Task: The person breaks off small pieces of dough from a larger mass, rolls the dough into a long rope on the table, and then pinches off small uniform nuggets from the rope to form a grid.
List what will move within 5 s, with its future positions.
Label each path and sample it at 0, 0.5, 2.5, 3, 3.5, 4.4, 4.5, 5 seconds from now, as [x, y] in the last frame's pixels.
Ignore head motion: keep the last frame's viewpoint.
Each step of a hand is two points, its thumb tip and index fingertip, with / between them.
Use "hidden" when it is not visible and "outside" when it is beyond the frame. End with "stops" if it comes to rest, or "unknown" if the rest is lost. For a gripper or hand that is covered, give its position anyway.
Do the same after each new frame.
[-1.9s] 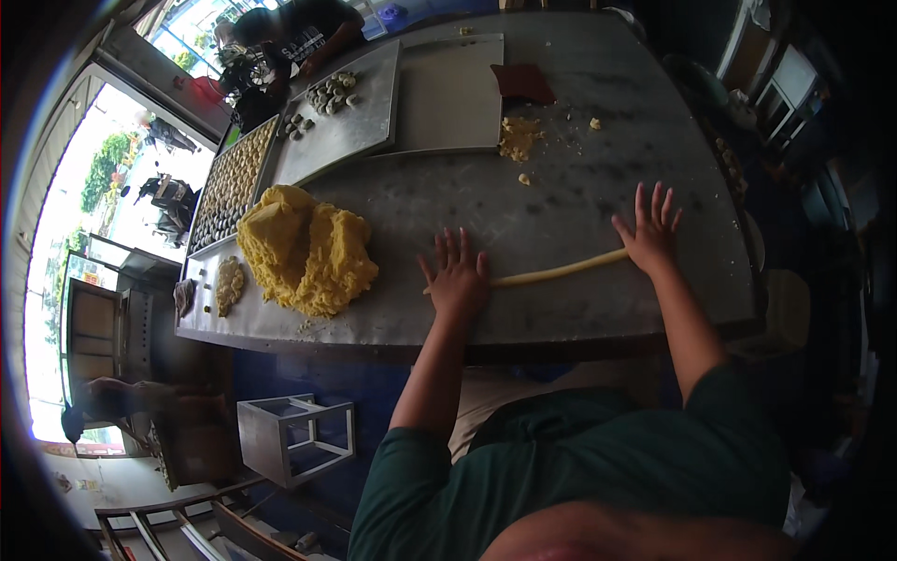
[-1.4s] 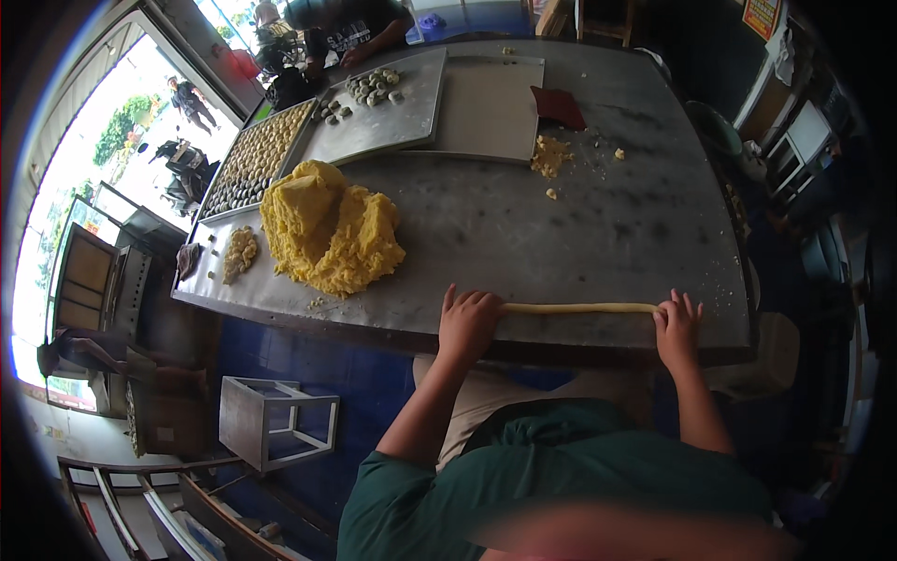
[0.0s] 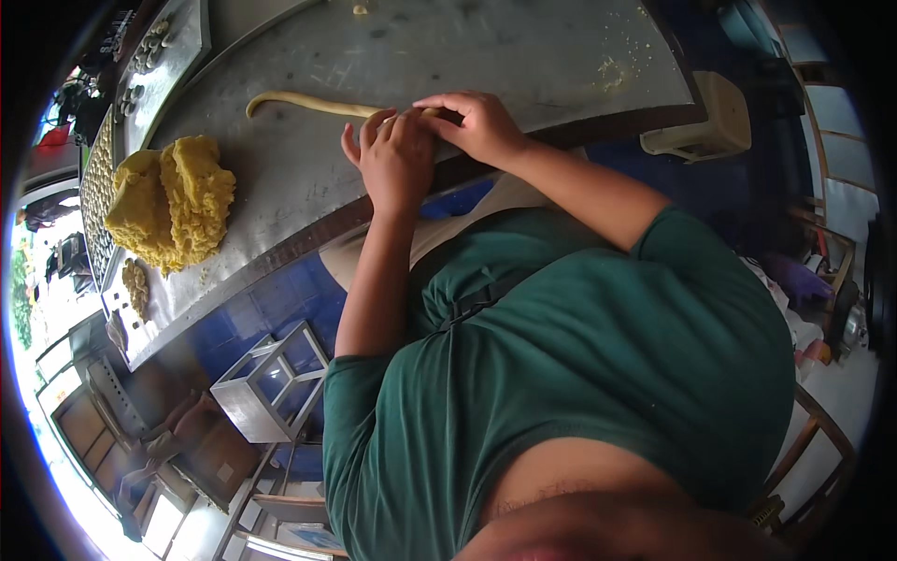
long yellow dough rope: [343, 108] [339, 107] [296, 124] [296, 124] [296, 124] [296, 124] [296, 124] [316, 109]
small dough nugget: [430, 111] hidden [368, 39] stops
right hand: [428, 126]/[416, 105] [416, 90]/[412, 80] [502, 130]/[497, 110] [509, 125]/[506, 99] [511, 133]/[512, 104] [623, 36]/outside [509, 93]/[505, 70] [460, 145]/[452, 128]

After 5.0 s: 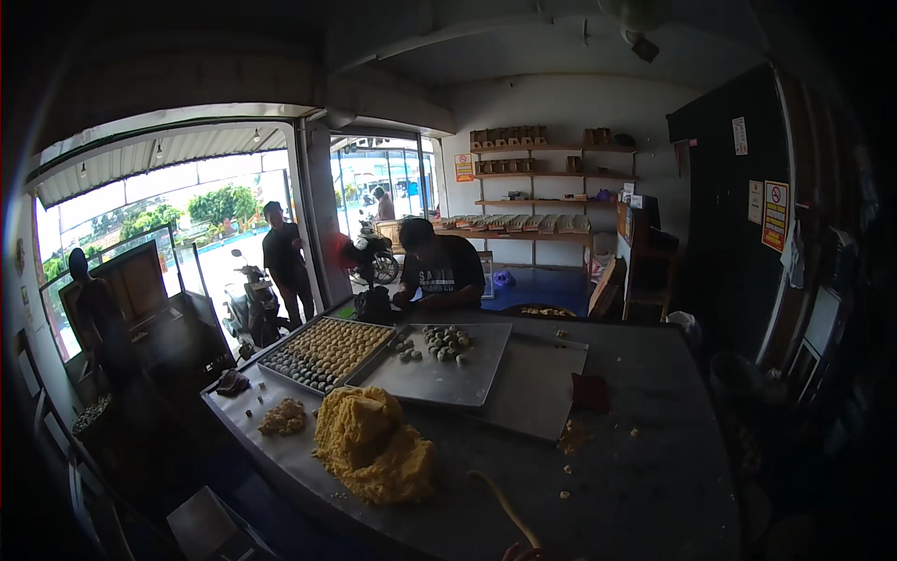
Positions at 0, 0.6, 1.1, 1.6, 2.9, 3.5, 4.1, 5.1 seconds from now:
left hand: outside outside/[539, 554] outside outside outside outside outside/[548, 558] outside
right hand: outside outside/[556, 560] outside outside outside [565, 519]/[567, 510] outside [564, 541]/[562, 531]

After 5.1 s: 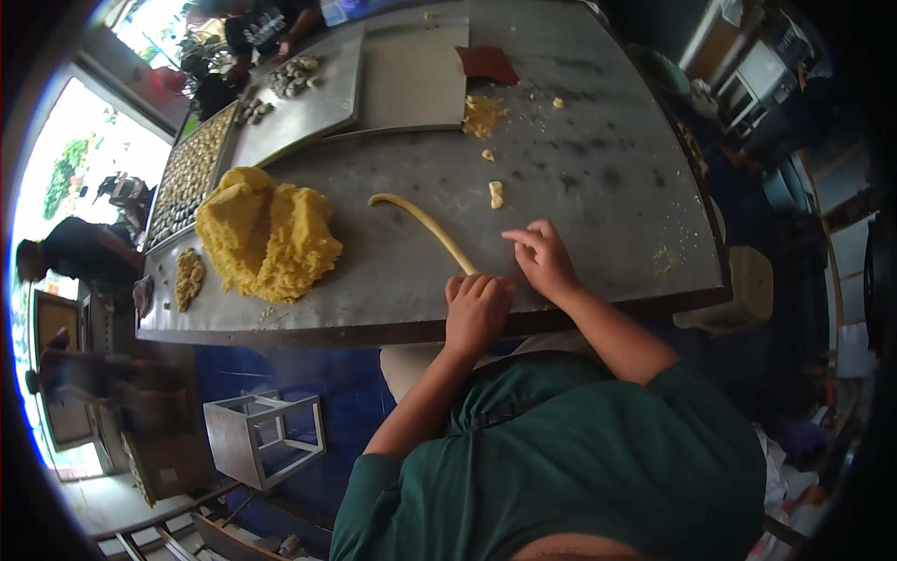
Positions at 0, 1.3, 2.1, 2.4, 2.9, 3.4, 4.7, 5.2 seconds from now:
long yellow dough rope: [440, 234] [429, 221] [438, 227] [440, 230] [428, 223] [423, 220] [435, 231] [428, 220]
left hand: [506, 293]/[504, 285] [504, 274]/[499, 262] [498, 281]/[495, 273] [509, 293]/[505, 285] [510, 280]/[509, 270] [490, 276]/[485, 265] [498, 287]/[497, 279] [493, 280]/[491, 262]
right hand: [517, 246]/[510, 232] [512, 257]/[513, 248] [504, 273]/[504, 263] [510, 233]/[507, 221] [521, 234]/[519, 216] [500, 258]/[498, 253] [508, 234]/[504, 223] [498, 267]/[499, 259]

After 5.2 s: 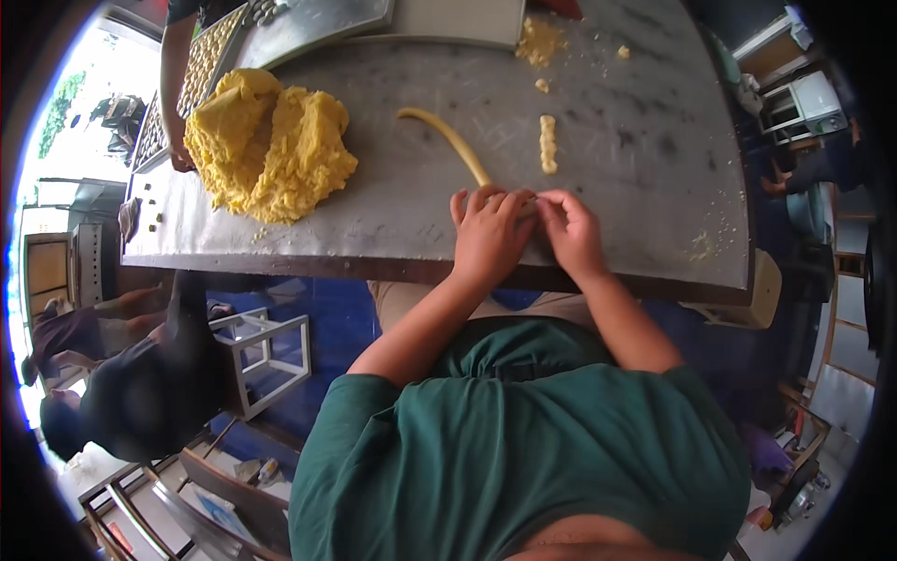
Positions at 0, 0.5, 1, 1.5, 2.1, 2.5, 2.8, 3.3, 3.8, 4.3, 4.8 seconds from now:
long yellow dough rope: [458, 144] [472, 157] [465, 151] [463, 151] [468, 164] [467, 159] [459, 157] [468, 160] [471, 164] [466, 159] [464, 158]
left hand: [524, 224]/[525, 203] [531, 243]/[531, 237] [539, 231]/[538, 221] [526, 224]/[530, 201] [538, 231]/[539, 222] [533, 226]/[532, 220] [526, 227]/[528, 206] [508, 221]/[505, 207] [524, 228]/[525, 222] [529, 226]/[530, 212] [521, 221]/[525, 202]
right hand: [531, 210]/[533, 201] [543, 200]/[543, 189] [566, 141]/[567, 120] [538, 211]/[539, 203] [545, 196]/[545, 184] [562, 141]/[557, 127] [539, 195]/[540, 179] [518, 214]/[518, 198] [544, 188]/[542, 177] [556, 155]/[561, 141] [531, 213]/[532, 200]

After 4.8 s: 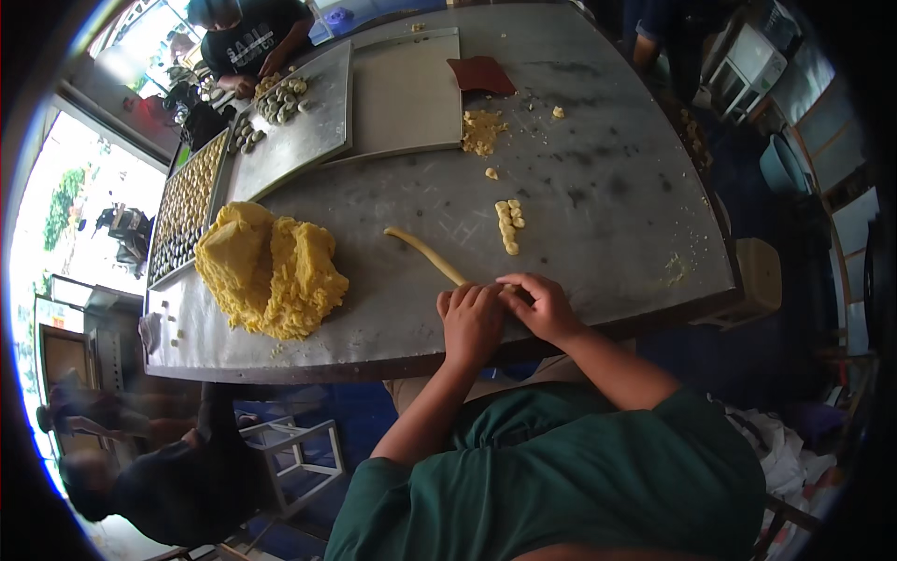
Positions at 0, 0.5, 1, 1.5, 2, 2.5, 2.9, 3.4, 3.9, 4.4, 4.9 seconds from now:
long yellow dough rope: [437, 261] [442, 268] [441, 263] [438, 259] [447, 270] [438, 267] [441, 264] [441, 268] [447, 284] [439, 280] [448, 276]
left hand: [500, 303]/[498, 286] [512, 314]/[510, 309] [515, 308]/[517, 300] [508, 298]/[503, 291] [511, 312]/[508, 307] [504, 305]/[506, 295] [503, 299]/[501, 282] [502, 308]/[501, 298] [519, 311]/[516, 298] [502, 306]/[499, 290] [514, 307]/[512, 302]
right hand: [506, 294]/[504, 283] [522, 271]/[520, 258] [531, 235]/[526, 222] [520, 282]/[515, 273] [521, 273]/[517, 258] [518, 270]/[520, 253] [511, 287]/[512, 279] [513, 285]/[512, 275] [525, 249]/[523, 238] [510, 300]/[510, 287] [525, 255]/[522, 245]

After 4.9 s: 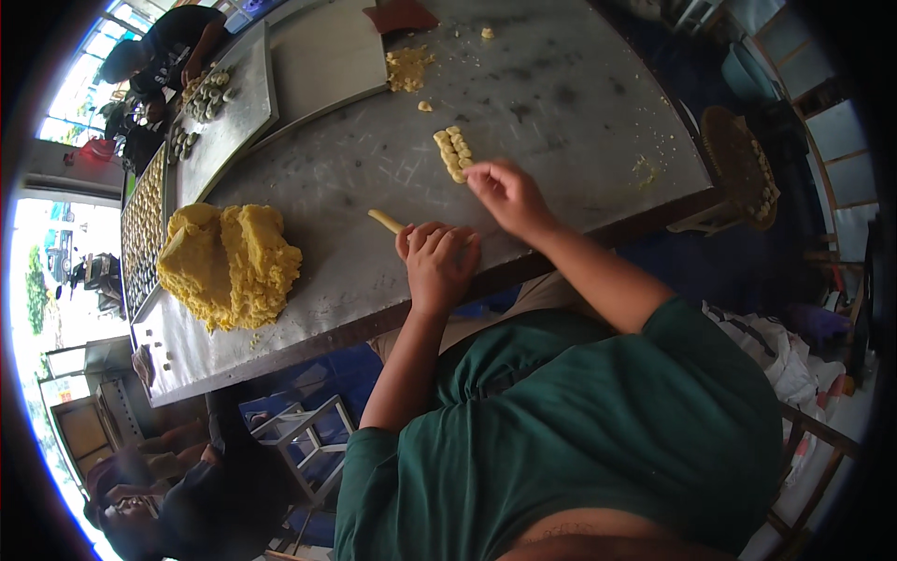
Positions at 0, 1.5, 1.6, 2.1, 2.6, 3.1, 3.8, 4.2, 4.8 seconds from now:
left hand: [470, 241]/[466, 236] [475, 246]/[471, 242] [474, 246]/[470, 241] [467, 251]/[465, 240] [466, 238]/[459, 228] [482, 237]/[477, 231] [461, 244]/[454, 224] [452, 241]/[447, 229] [460, 243]/[456, 237]
right hand: [471, 184]/[466, 175] [475, 205]/[472, 194] [473, 175]/[469, 163] [470, 173]/[464, 151] [469, 225]/[461, 215] [494, 159]/[484, 146] [464, 241]/[461, 223] [459, 233]/[454, 219] [470, 160]/[466, 148]

